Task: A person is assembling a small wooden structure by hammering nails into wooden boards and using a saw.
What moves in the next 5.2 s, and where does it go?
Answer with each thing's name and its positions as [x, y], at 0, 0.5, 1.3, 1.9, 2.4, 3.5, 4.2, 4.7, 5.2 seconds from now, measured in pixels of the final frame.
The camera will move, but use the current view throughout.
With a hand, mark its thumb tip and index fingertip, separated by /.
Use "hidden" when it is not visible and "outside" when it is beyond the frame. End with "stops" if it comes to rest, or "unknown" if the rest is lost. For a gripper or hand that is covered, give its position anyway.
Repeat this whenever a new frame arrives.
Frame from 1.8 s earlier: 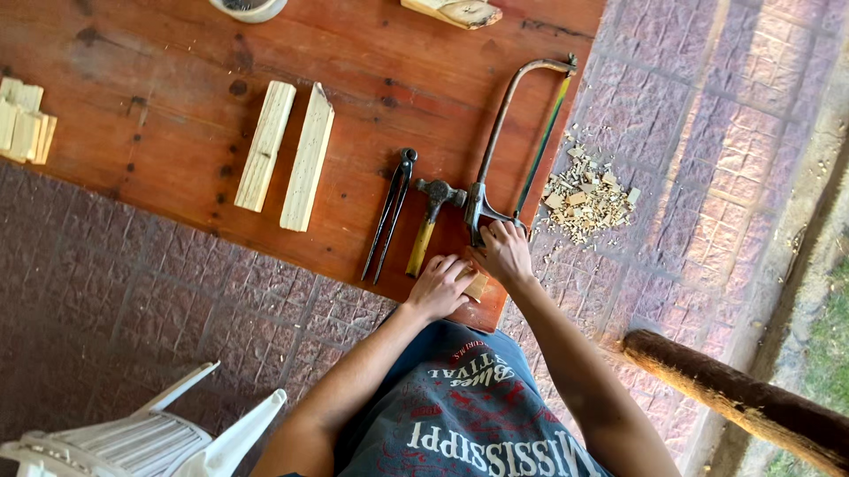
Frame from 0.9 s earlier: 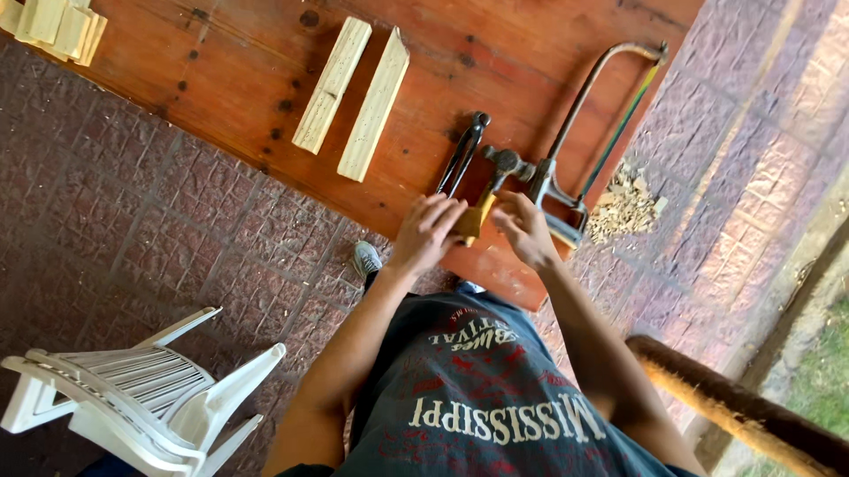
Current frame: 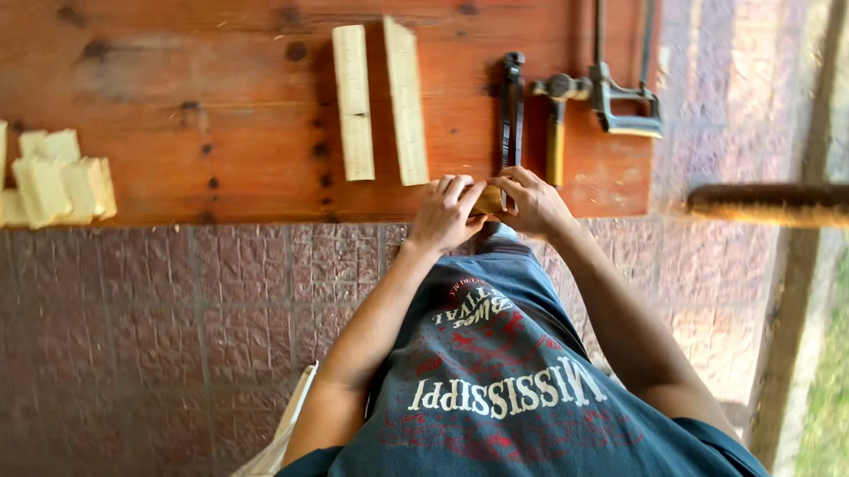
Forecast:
small tan wooden slat: [487, 200] [599, 186] [617, 177] stops
short wooden slat with nail holes: [90, 187] [90, 187] [90, 187] [90, 187] [90, 187] [63, 177] [262, 167] [362, 154] [377, 71]
left hand: [481, 215]/[483, 182] [572, 202]/[596, 168] [511, 187]/[506, 187] [269, 272]/[252, 275] [157, 263]/[144, 264] [4, 210]/[22, 203] [228, 191]/[223, 164] [340, 184]/[322, 148] [361, 86]/[334, 48]
right hand: [497, 214]/[490, 181] [620, 209]/[625, 172] [557, 157]/[557, 161] [289, 232]/[310, 232] [176, 207]/[191, 205] [54, 167]/[42, 153] [268, 188]/[266, 165] [377, 176]/[384, 147] [387, 101]/[398, 60]

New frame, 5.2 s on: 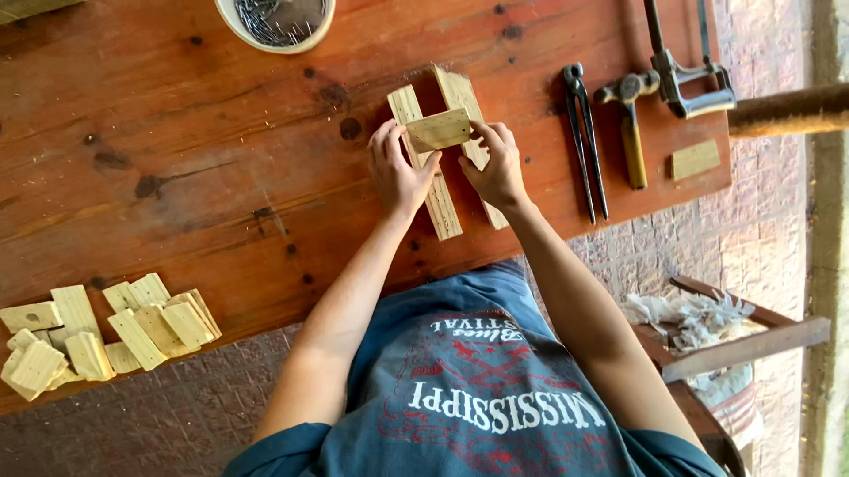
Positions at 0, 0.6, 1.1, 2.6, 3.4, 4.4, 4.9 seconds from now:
short wooden slat with nail holes: [439, 130] [432, 105] stops
left hand: [435, 154]/[405, 128] [432, 126]/[399, 103] [426, 127]/[398, 97] [429, 124]/[392, 94] [394, 113]/[365, 94] [346, 97]/[332, 84] [349, 100]/[334, 86]
right hand: [462, 160]/[470, 121] [451, 130]/[458, 89] [454, 125]/[462, 86] [453, 122]/[462, 88] [451, 114]/[452, 95] [284, 20]/[278, 11] [286, 28]/[283, 24]

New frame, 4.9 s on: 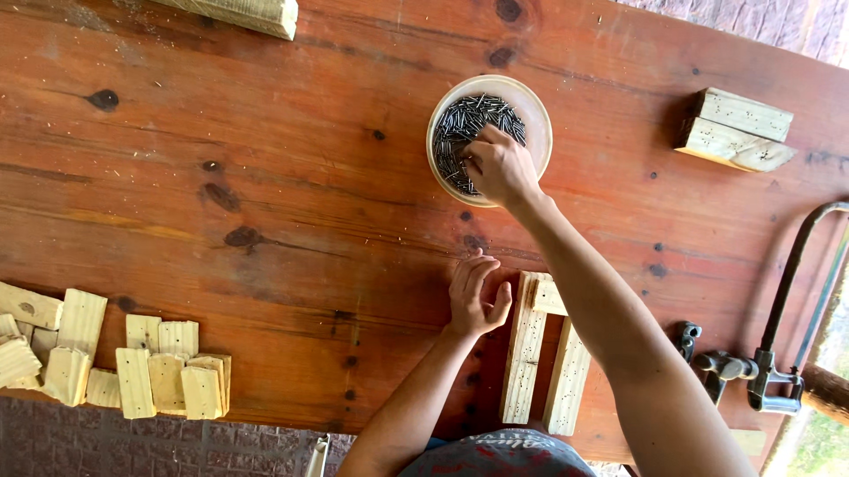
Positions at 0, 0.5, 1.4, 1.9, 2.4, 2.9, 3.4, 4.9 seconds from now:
short wooden slat with nail holes: [552, 298] [552, 298] [552, 298] [560, 289] stops
small steel nail: hidden hidden [606, 377] [607, 325] [601, 320] [599, 321] [605, 323] [613, 328]
left hand: [507, 284]/[499, 264] [506, 285]/[499, 266] [524, 311]/[522, 298] [589, 334]/[589, 331] [584, 323]/[590, 322] [587, 323]/[596, 322] [603, 326]/[607, 321] [612, 327]/[614, 329]
right hand: [467, 162]/[466, 156] [450, 157]/[452, 154] [606, 378]/[612, 371] [609, 326]/[619, 324] [607, 321]/[612, 323] [600, 324]/[607, 324] [605, 329]/[612, 330] [705, 412]/[745, 419]

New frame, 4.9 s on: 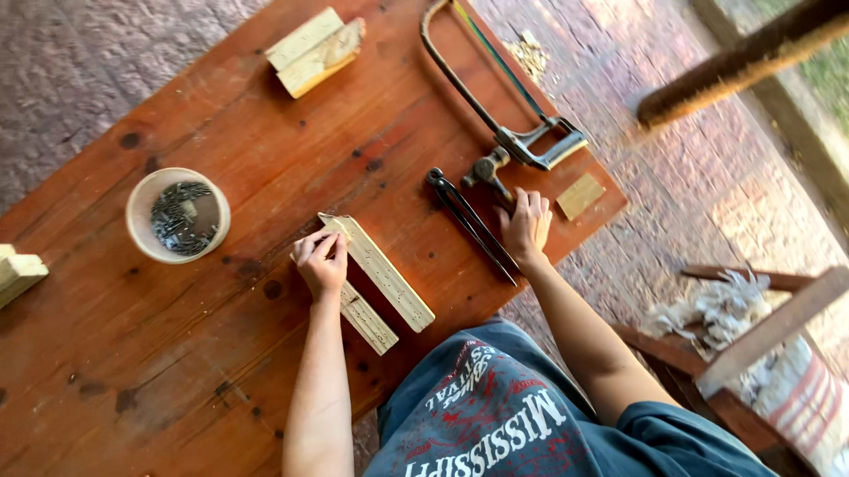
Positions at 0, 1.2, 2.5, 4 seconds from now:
ball-peen hammer with yellow handle: [501, 189] [360, 236] [352, 239] [342, 234]
left hand: [339, 233]/[337, 234] [334, 238]/[332, 237] [336, 238]/[334, 237] [347, 245]/[318, 241]
right hand: [495, 210]/[518, 187] [369, 247]/[387, 249] [368, 247]/[385, 249] [366, 244]/[387, 242]

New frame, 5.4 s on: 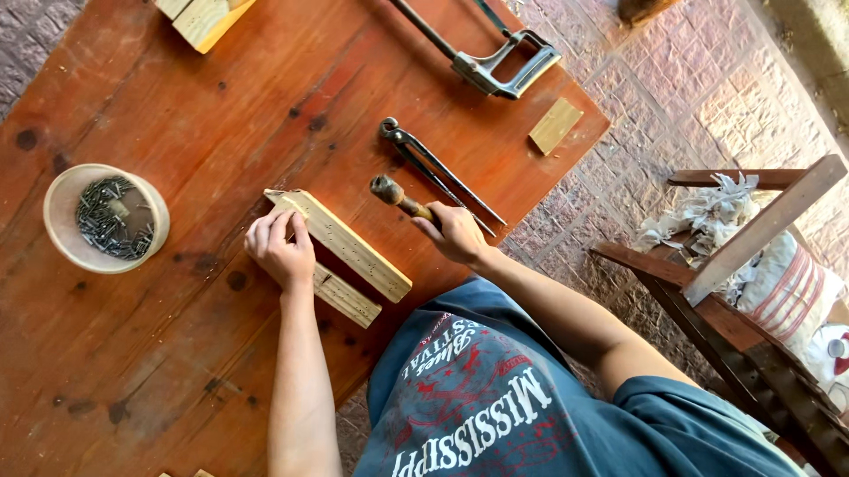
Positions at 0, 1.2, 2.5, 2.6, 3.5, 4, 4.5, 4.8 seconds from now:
short wooden slat with nail holes: [285, 212] [277, 227] stops
ball-peen hammer with yellow handle: [411, 207] [458, 134] [468, 137] stops
small steel nail: hidden hidden hidden hidden hidden [200, 232] [260, 239] [258, 237]
left hand: [299, 214]/[295, 212] [410, 218]/[401, 207] [160, 268]/[125, 263] [162, 265]/[126, 259] [155, 265]/[121, 260] [127, 327]/[129, 292] [267, 256]/[231, 242] [277, 253]/[233, 238]
right hand: [418, 221]/[424, 216] [459, 160]/[465, 141] [168, 260]/[155, 258] [140, 255]/[134, 253] [87, 227]/[88, 229] [201, 230]/[197, 218] [260, 236]/[257, 229] [263, 233]/[255, 229]

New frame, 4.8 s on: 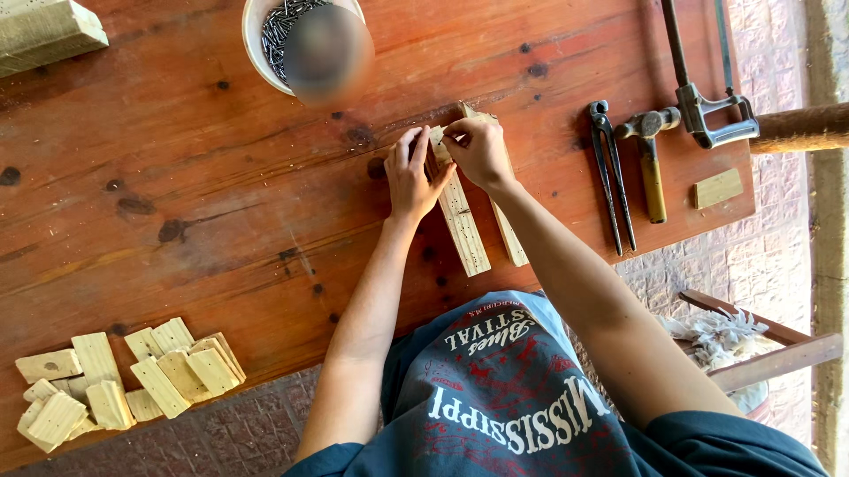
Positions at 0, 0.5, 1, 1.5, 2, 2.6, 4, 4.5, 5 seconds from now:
short wooden slat with nail holes: [448, 134] [455, 133] [456, 135] [460, 135] [461, 137] [460, 141] [465, 143] [465, 143] [457, 150]
ball-peen hammer with yellow handle: [650, 158] [650, 158] [650, 158] [650, 158] [650, 158] [650, 158] [667, 137] [583, 156] [496, 162]
left hand: [456, 161]/[428, 125] [448, 168]/[429, 128] [447, 167]/[429, 131] [445, 168]/[429, 133] [448, 168]/[430, 135] [460, 172]/[433, 135] [607, 174]/[597, 147] [460, 168]/[452, 169] [446, 154]/[443, 152]
right hand: [447, 137]/[445, 128] [442, 148]/[440, 144] [437, 156]/[437, 151] [439, 152]/[439, 149] [442, 157]/[441, 151] [467, 172]/[469, 163] [663, 151]/[663, 158] [577, 175]/[579, 176] [484, 185]/[492, 191]

